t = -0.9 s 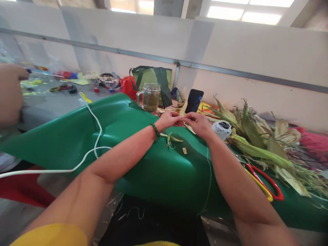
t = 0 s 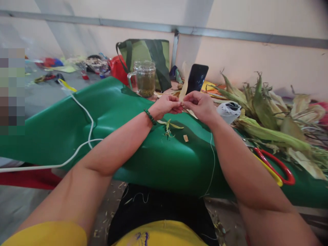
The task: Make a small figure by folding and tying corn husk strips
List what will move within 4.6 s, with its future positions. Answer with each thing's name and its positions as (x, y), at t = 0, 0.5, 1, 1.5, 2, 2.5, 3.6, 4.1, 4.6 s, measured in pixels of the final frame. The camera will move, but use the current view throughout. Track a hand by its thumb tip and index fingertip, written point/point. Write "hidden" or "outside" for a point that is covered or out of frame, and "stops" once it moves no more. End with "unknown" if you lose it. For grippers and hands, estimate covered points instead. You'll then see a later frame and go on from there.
pale dried corn husk strip: (183, 92) (179, 93) (181, 95) (178, 100) (181, 101) (180, 96) (180, 96) (174, 98) (178, 99)
left hand: (183, 105)/(182, 106) (184, 104)/(183, 107) (184, 105)/(183, 110) (185, 109)/(181, 113) (184, 112)/(181, 113) (182, 109)/(177, 111) (182, 106)/(181, 107) (184, 108)/(181, 108) (186, 109)/(178, 108)
right hand: (180, 104)/(183, 105) (183, 105)/(182, 108) (182, 108)/(180, 111) (181, 109)/(182, 110) (182, 110)/(186, 106) (181, 109)/(182, 109) (181, 105)/(181, 108) (178, 104)/(184, 102) (177, 105)/(181, 111)

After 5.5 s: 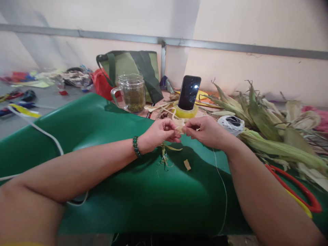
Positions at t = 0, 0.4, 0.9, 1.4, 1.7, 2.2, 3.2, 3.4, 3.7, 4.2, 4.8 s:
pale dried corn husk strip: (179, 124) (173, 118) (176, 119) (173, 114) (175, 113) (177, 115) (173, 116) (177, 119) stops
left hand: (184, 132)/(176, 129) (183, 129)/(179, 131) (184, 129)/(179, 131) (180, 126)/(175, 128) stops
right hand: (184, 128)/(190, 135) (181, 128)/(181, 130) (179, 128)/(182, 128) (176, 128)/(178, 127) (175, 125)/(178, 127) (176, 125)/(184, 121) (175, 125)/(177, 126) (174, 125)/(180, 125) (175, 125)/(180, 125) (175, 128)/(179, 130) (172, 123)/(181, 133)

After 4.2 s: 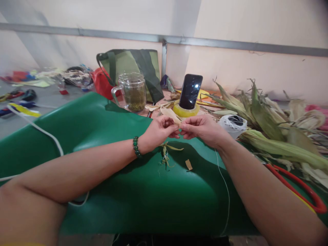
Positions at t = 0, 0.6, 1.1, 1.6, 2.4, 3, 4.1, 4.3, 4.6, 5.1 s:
pale dried corn husk strip: (174, 118) (176, 118) (176, 115) (173, 117) (179, 120) (180, 123) (180, 122) (181, 121) (180, 121) (180, 118)
left hand: (184, 127)/(177, 127) (184, 125)/(177, 129) (184, 127)/(177, 130) (184, 125)/(181, 129) (188, 131)/(178, 131) (187, 131)/(176, 131) (188, 132)/(178, 125) (189, 136)/(181, 124) (190, 138)/(181, 123) (186, 131)/(178, 130)
right hand: (176, 127)/(181, 130) (173, 122)/(182, 132) (177, 116)/(183, 131) (175, 123)/(180, 127) (182, 124)/(186, 129) (185, 123)/(192, 127) (180, 128)/(183, 125) (180, 127)/(183, 123) (180, 130)/(183, 125) (180, 123)/(185, 116)

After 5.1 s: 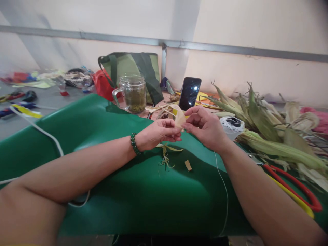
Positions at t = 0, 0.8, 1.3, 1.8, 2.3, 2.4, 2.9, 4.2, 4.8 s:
right hand: (180, 125)/(184, 117) (182, 124)/(190, 115) (177, 129)/(184, 120) (179, 129)/(186, 117) (179, 131)/(186, 119) (179, 132)/(186, 119) (182, 129)/(188, 123) (185, 125)/(189, 122) (181, 127)/(184, 127)

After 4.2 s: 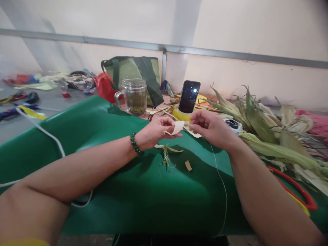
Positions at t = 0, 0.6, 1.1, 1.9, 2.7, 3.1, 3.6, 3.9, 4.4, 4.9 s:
pale dried corn husk strip: (178, 126) (178, 126) (180, 127) (177, 120) (177, 118) (179, 117) (179, 116) (180, 121) (177, 122) (181, 122)
left hand: (181, 130)/(174, 127) (181, 130)/(177, 127) (183, 126)/(182, 128) (183, 128)/(180, 129) (183, 125)/(178, 128) (184, 122)/(180, 128) (185, 124)/(179, 128) (184, 124)/(174, 127) (182, 123)/(179, 127) (186, 125)/(181, 129)
right hand: (185, 126)/(189, 123) (182, 128)/(184, 128) (180, 126)/(181, 129) (178, 126)/(179, 129) (177, 126)/(180, 126) (177, 122)/(179, 127) (178, 123)/(181, 124) (177, 125)/(182, 123) (178, 125)/(179, 126) (176, 129)/(181, 128)

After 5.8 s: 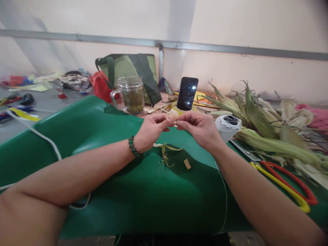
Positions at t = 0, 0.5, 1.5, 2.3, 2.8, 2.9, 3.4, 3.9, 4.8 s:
pale dried corn husk strip: (173, 117) (174, 120) (173, 122) (175, 118) (178, 116) (178, 114) (175, 120) (176, 122) (180, 122)
left hand: (179, 118)/(174, 124) (182, 120)/(173, 127) (182, 121)/(177, 124) (180, 120)/(173, 124) (179, 120)/(175, 120) (179, 119)/(175, 120) (180, 120)/(172, 121) (178, 126)/(174, 117) (181, 125)/(177, 125)
right hand: (174, 122)/(176, 123) (174, 122)/(181, 120) (175, 120)/(178, 120) (173, 124)/(176, 124) (175, 122)/(179, 120) (174, 122)/(180, 121) (199, 143)/(204, 142) (167, 129)/(174, 131) (174, 129)/(179, 135)

